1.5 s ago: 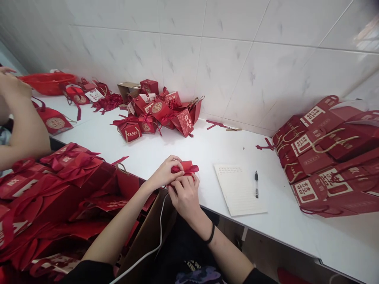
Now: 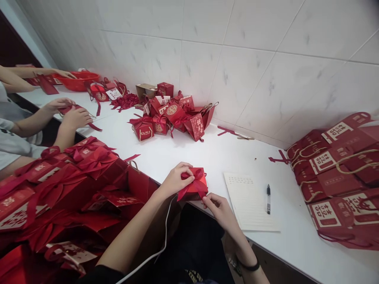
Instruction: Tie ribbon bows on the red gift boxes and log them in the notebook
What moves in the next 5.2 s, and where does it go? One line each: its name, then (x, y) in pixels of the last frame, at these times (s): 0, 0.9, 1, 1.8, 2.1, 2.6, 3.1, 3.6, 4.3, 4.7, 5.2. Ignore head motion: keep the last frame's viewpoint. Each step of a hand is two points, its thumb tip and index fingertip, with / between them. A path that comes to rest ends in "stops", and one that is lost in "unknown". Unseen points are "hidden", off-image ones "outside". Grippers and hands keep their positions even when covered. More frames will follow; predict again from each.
left hand: (193, 177)/(193, 179) (182, 171)/(182, 176) (182, 172)/(181, 177) (177, 172)/(175, 169) (186, 173)/(189, 174) (186, 175)/(194, 176) (194, 179)/(196, 179) (194, 178)/(195, 179) (195, 178)/(196, 179) (196, 177)/(196, 172) (190, 171)/(188, 176)
right hand: (205, 196)/(205, 207) (200, 171)/(203, 176) (200, 171)/(204, 177) (201, 184)/(206, 177) (182, 188)/(185, 178) (191, 190)/(189, 194) (191, 195)/(188, 196) (194, 202)/(192, 202) (208, 193)/(211, 205) (220, 175)/(218, 181) (204, 169)/(206, 175)

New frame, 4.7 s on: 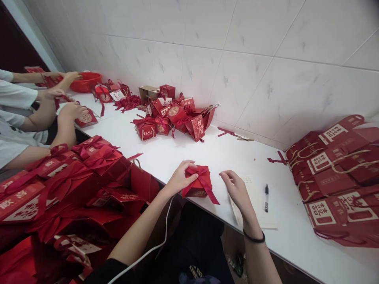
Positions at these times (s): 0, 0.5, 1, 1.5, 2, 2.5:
red gift box with ribbon bow: (197, 181) (197, 181) (197, 180) (198, 181) (198, 177) (193, 173)
left hand: (196, 174)/(196, 170) (191, 169)/(189, 174) (188, 171)/(187, 175) (188, 171)/(187, 175) (195, 174)/(197, 174) (195, 179)/(197, 179)
right hand: (219, 173)/(217, 179) (204, 167)/(206, 173) (206, 167)/(207, 174) (210, 168)/(210, 173) (199, 188)/(206, 164) (195, 186)/(197, 157)

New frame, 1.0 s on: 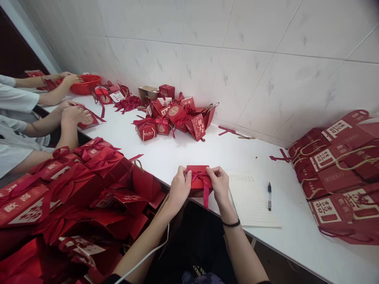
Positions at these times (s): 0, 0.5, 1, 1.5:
red gift box with ribbon bow: (199, 180) (200, 181) (200, 176) (195, 173)
left hand: (189, 171)/(188, 175) (189, 171)/(189, 175) (196, 174)/(198, 174) (196, 179)/(199, 179)
right hand: (207, 167)/(209, 174) (211, 167)/(212, 172) (201, 188)/(208, 163) (197, 185)/(198, 156)

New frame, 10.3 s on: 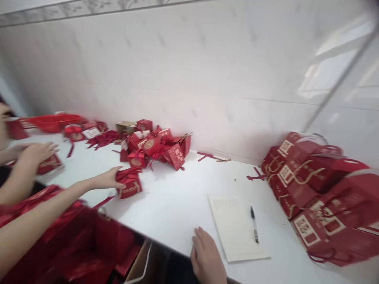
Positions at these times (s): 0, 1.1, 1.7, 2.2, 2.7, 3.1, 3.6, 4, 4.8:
red gift box with ribbon bow and gold handle: hidden (170, 224) (170, 226) (169, 226) (165, 227) (169, 229) (170, 228) (173, 226) (170, 233)
right hand: (197, 248)/(190, 239) (184, 217)/(185, 234) (190, 209)/(192, 220) (174, 199)/(178, 207) (181, 210)/(186, 219) (188, 209)/(189, 214) (157, 250)/(153, 241) (162, 247)/(159, 252) (162, 258)/(161, 261)

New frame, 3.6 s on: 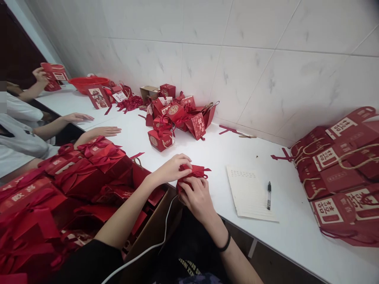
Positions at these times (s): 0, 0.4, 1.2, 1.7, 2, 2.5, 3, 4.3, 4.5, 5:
right hand: (181, 190)/(178, 184) (185, 189)/(183, 192) (186, 195)/(185, 197) (204, 165)/(203, 169) (205, 169)/(205, 174) (205, 185)/(210, 184) (209, 197)/(215, 201) (200, 172)/(198, 172) (198, 170)/(198, 170) (199, 169)/(198, 170)

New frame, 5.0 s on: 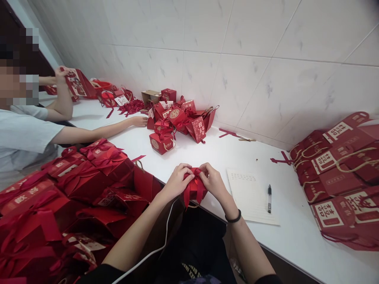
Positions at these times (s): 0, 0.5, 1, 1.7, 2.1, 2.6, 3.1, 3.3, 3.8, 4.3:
left hand: (193, 175)/(194, 177) (194, 176)/(194, 178) (194, 176)/(194, 178) (195, 178)/(195, 179) (195, 178)/(195, 179) (196, 180)/(197, 181) (193, 174)/(192, 170) (189, 177)/(185, 180) (191, 173)/(190, 175) (189, 175)/(191, 177)
right hand: (200, 172)/(200, 173) (202, 171)/(200, 175) (203, 171)/(206, 179) (204, 184)/(210, 198) (209, 194)/(215, 206) (214, 202)/(223, 212) (224, 176)/(224, 184) (206, 173)/(210, 180) (207, 176)/(211, 188) (211, 176)/(214, 187)

